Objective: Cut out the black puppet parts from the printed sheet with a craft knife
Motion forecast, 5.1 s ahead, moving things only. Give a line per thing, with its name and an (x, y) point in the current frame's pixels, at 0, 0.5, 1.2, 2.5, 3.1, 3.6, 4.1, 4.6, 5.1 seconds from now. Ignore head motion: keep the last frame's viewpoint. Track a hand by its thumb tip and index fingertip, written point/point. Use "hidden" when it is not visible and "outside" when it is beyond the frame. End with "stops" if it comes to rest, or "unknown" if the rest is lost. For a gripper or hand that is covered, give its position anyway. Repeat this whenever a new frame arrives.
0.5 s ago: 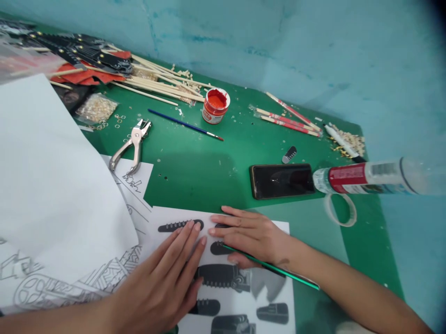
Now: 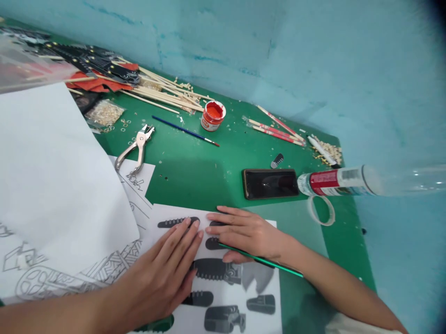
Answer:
green craft knife: (261, 260) (398, 276) (235, 211) (236, 216) stops
left hand: (195, 268)/(203, 234) (196, 269)/(204, 235) (198, 273)/(203, 235) (204, 276)/(208, 240) (204, 276)/(206, 237) (203, 274)/(205, 236) (204, 278)/(205, 237) (200, 275)/(204, 237) (196, 277)/(201, 237)
right hand: (221, 262)/(219, 244) (334, 266)/(306, 262) (195, 215)/(210, 217) (194, 220)/(208, 218) stops

